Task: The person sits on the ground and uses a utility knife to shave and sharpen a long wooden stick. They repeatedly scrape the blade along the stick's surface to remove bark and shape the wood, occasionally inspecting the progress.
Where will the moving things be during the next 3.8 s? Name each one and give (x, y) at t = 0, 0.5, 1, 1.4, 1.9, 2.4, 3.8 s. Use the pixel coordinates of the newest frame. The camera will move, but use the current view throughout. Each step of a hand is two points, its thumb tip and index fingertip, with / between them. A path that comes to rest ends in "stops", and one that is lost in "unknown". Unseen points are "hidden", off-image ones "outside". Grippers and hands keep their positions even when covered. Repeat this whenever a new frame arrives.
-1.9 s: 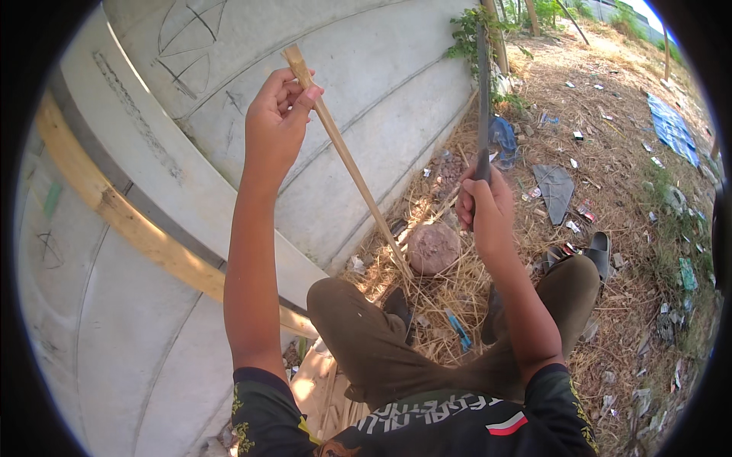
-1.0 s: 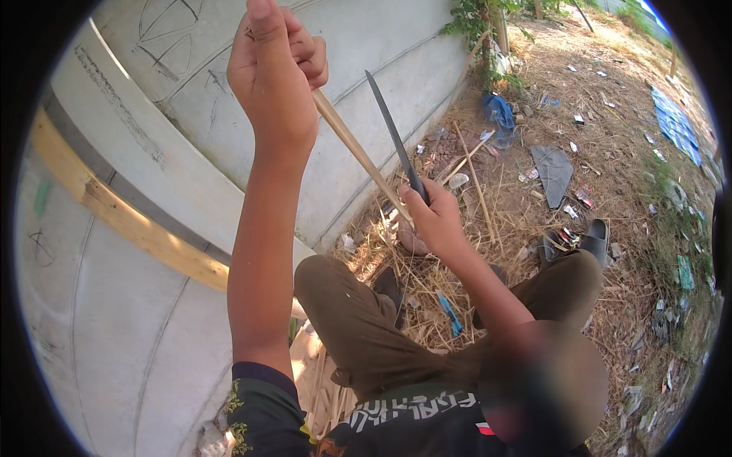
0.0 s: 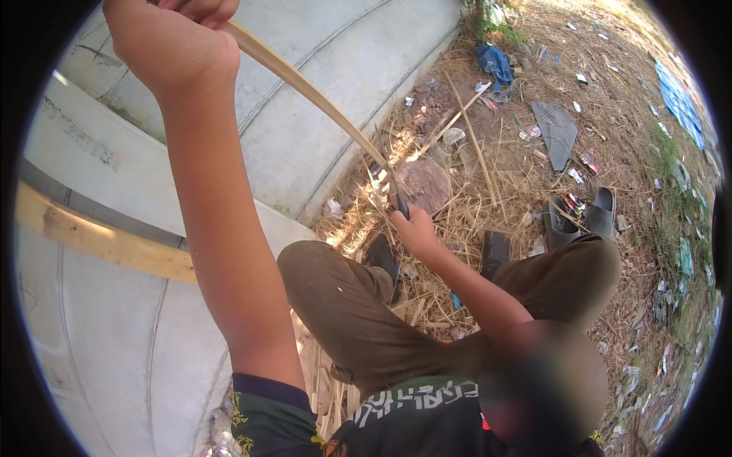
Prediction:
long bamboo stick: (337, 117) (322, 126) (309, 137) (278, 175) (267, 219) (474, 207) (420, 204)
dark machete: (396, 190) (418, 240) (417, 256) stops
blue utility knife: (456, 300) (456, 300) (451, 284) (440, 273) (442, 216) (516, 193) (422, 285)
right hand: (399, 213)/(401, 220) (417, 252)/(421, 260) (449, 278)/(458, 278) (449, 289)/(450, 284) (420, 212)/(421, 221) (481, 135)/(474, 137) (456, 266)/(459, 266)

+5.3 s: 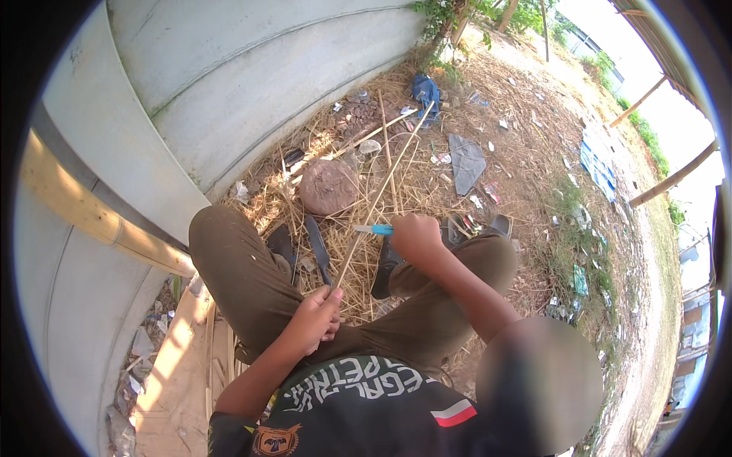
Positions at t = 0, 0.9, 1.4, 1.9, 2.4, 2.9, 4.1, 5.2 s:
long bamboo stick: (382, 192) (354, 175) (391, 211) (386, 188) (364, 183) (393, 205) (384, 207) (365, 168)
blue utility knife: (381, 230) (352, 266) (426, 166) (358, 262) (371, 202) (441, 151) (424, 162) (358, 282)
left hand: (339, 292)/(337, 305) (342, 299)/(339, 312) (341, 334)/(330, 347) (330, 316)/(326, 338) (328, 317)/(327, 342) (304, 339)/(298, 365) (308, 327)/(303, 352) (358, 308)/(343, 310)
right hand: (400, 231)/(404, 233) (368, 260)/(374, 261) (438, 181)/(437, 183) (382, 255)/(386, 256) (392, 205)/(396, 206) (442, 169)/(442, 171) (438, 177)/(437, 177) (367, 274)/(374, 272)

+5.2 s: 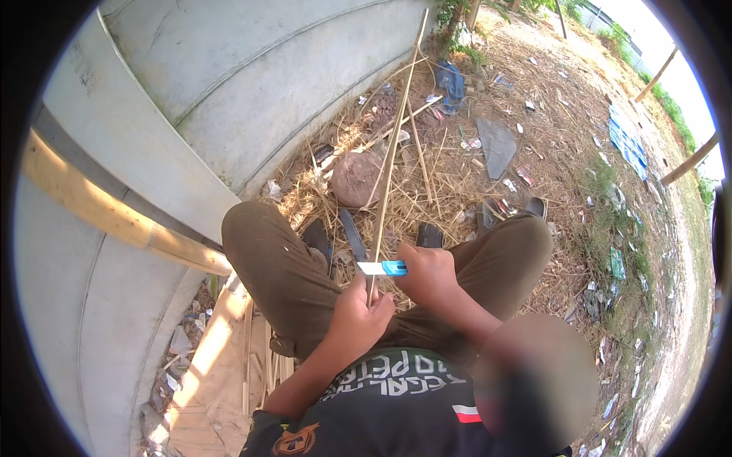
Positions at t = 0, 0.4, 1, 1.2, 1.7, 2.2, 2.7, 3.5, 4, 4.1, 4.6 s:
long bamboo stick: (390, 154) (377, 151) (393, 146) (439, 199) (404, 165) (403, 190) (417, 177) (309, 115) (271, 125) (257, 127) (275, 102)
dark machete: (355, 240) (355, 240) (355, 240) (355, 240) (355, 240) (355, 240) (355, 240) (355, 240) (354, 243) (355, 242) (376, 209)
blue utility knife: (391, 268) (387, 239) (397, 225) (479, 130) (449, 180) (428, 186) (461, 170) (386, 251) (400, 250) stops
left hand: (391, 294)/(376, 297) (392, 294)/(377, 298) (397, 311)/(381, 314) (399, 341)/(381, 343) (352, 295)/(348, 319) (346, 283)/(363, 317) (360, 291)/(373, 288) (201, 75)/(251, 100) (106, 132)/(178, 142) (90, 154)/(159, 156) (160, 93)/(219, 107)
right hand: (400, 261)/(407, 258) (398, 243)/(402, 240) (412, 214)/(417, 214) (483, 149)/(486, 151) (437, 154)/(423, 170) (408, 176)/(414, 184) (443, 157)/(446, 165) (390, 256)/(394, 255) (368, 274)/(372, 267) (365, 277)/(369, 268) (401, 225)/(405, 224)

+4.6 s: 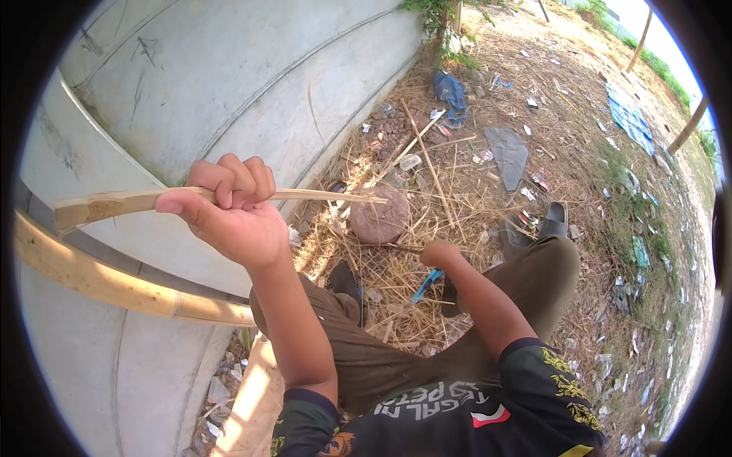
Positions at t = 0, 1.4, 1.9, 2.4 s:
long bamboo stick: (284, 194) (327, 192) (304, 195) (313, 194)
dark machete: (400, 248) (365, 221) (384, 195) (391, 165)
left hand: (147, 213)/(220, 206) (149, 202)/(221, 208) (125, 223)/(188, 216) (144, 228)/(209, 218)
right hand: (427, 259)/(430, 257) (366, 241)/(375, 245) (384, 215)/(390, 226) (400, 197)/(390, 212)

